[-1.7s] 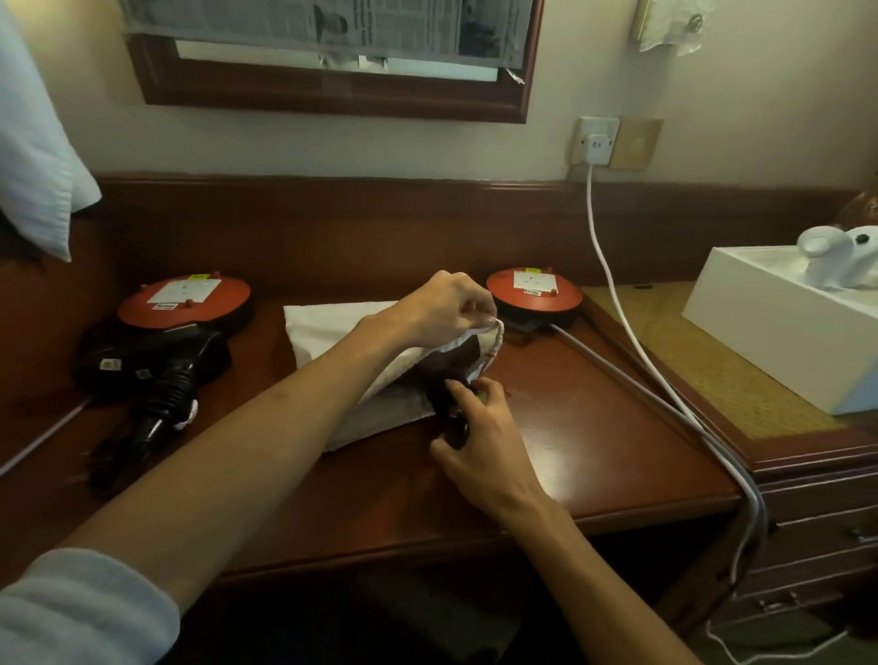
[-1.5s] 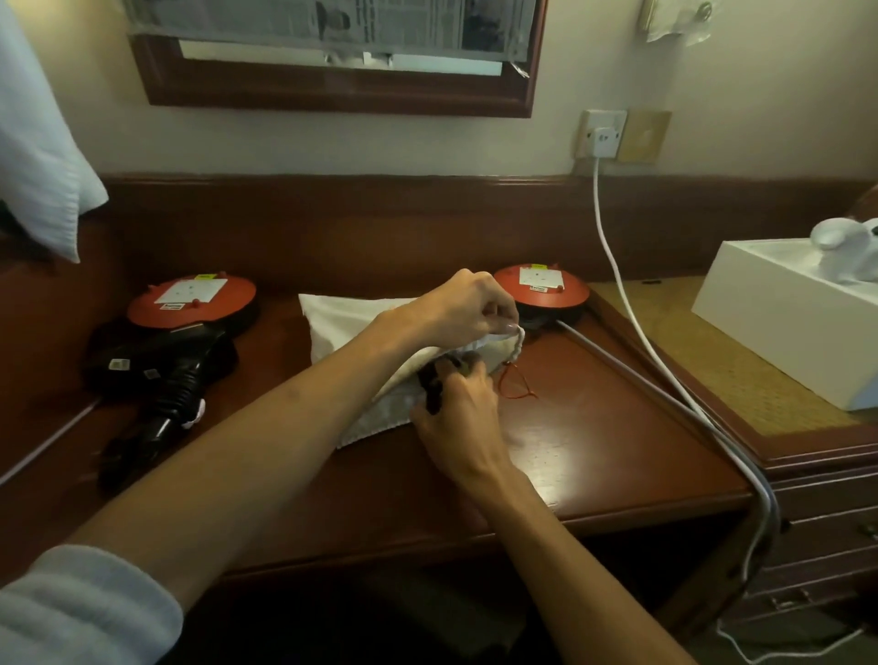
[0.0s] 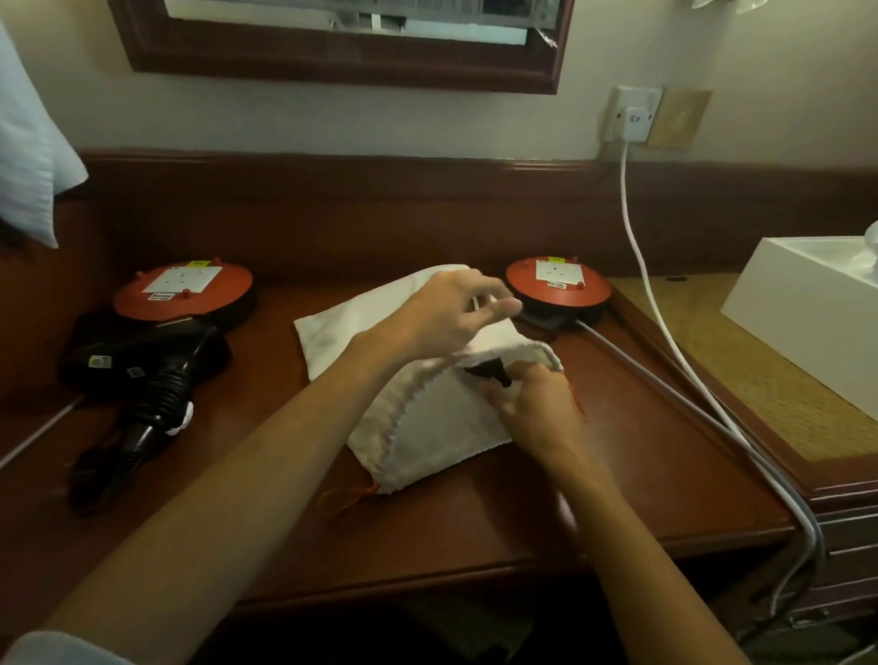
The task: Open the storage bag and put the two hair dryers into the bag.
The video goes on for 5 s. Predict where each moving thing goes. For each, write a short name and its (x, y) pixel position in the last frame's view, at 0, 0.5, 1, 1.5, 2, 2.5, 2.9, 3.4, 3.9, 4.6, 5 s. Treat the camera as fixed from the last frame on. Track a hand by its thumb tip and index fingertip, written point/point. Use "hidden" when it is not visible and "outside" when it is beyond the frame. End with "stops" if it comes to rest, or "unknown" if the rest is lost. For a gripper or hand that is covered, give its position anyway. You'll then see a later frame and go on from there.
white drawstring storage bag: (418, 384) (411, 373) (398, 364) (400, 363) (403, 372) (403, 372) (403, 372) (403, 372) (440, 347) (420, 355) (422, 353)
black hair dryer: (151, 384) (151, 384) (151, 384) (151, 384) (151, 384) (144, 381) (332, 316) (478, 356) (463, 425) (415, 409) (398, 376)
left hand: (517, 302)/(511, 308) (402, 356)/(367, 327) (402, 361)/(374, 327) (395, 361)/(368, 324) (347, 353)/(332, 320) (195, 408)/(155, 359) (339, 363)/(312, 309) (410, 391)/(417, 344) (363, 351)/(368, 349) (341, 331)/(340, 309) (359, 331)/(362, 320)
right hand: (491, 383)/(497, 385) (433, 317)/(424, 301) (454, 361)/(441, 318) (453, 359)/(441, 319) (425, 373)/(424, 335) (395, 424)/(391, 406) (373, 365)/(359, 337) (491, 353)/(460, 369) (480, 474)/(460, 443) (422, 480)/(418, 393) (397, 431)/(401, 371)

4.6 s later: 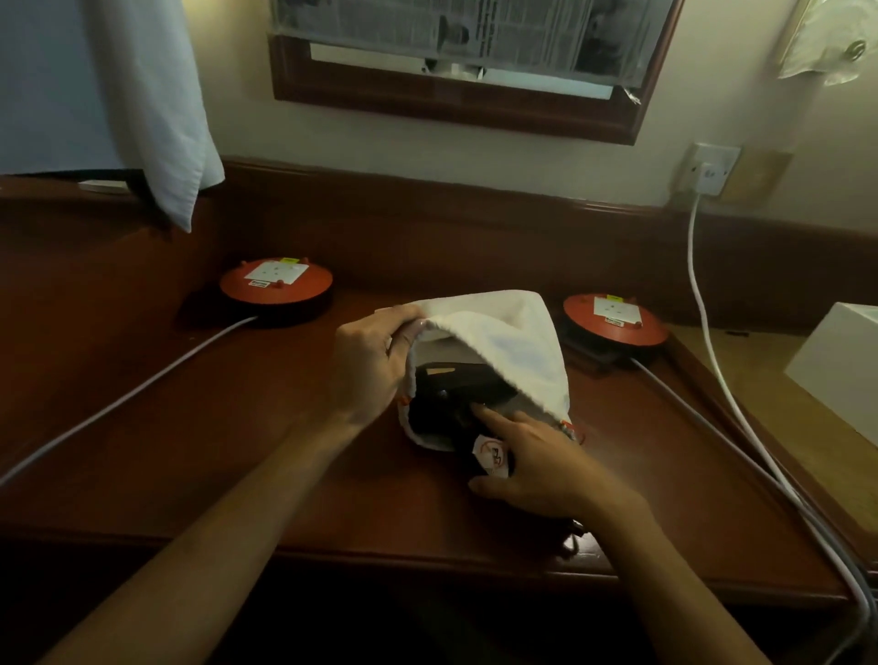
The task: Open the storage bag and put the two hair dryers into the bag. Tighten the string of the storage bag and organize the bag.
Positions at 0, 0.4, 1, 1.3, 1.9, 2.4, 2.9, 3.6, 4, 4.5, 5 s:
white drawstring storage bag: (487, 359) (490, 357) (485, 362) (486, 367) (481, 369) (474, 373) (469, 365) (462, 360) (458, 367) (457, 349) (457, 366)
black hair dryer: (469, 411) (458, 379) (437, 396) (440, 402) hidden hidden hidden hidden hidden hidden hidden
left hand: (420, 329)/(421, 310) (437, 331)/(439, 322) (429, 339)/(433, 327) (425, 360)/(427, 347) (437, 429)/(436, 420) (352, 448)/(348, 446) (360, 419)/(350, 386) (299, 408)/(296, 418) (293, 414)/(284, 430) (418, 204)/(417, 201) (456, 292)/(451, 281)
right hand: (471, 476)/(475, 398) (453, 427)/(462, 375) (415, 420)/(429, 396) (453, 445)/(469, 408) (553, 445)/(587, 418) (592, 439)/(590, 460) (569, 438)/(594, 394) (575, 443)/(580, 456) (572, 437)/(583, 459) (602, 231)/(596, 215) (492, 287)/(498, 268)

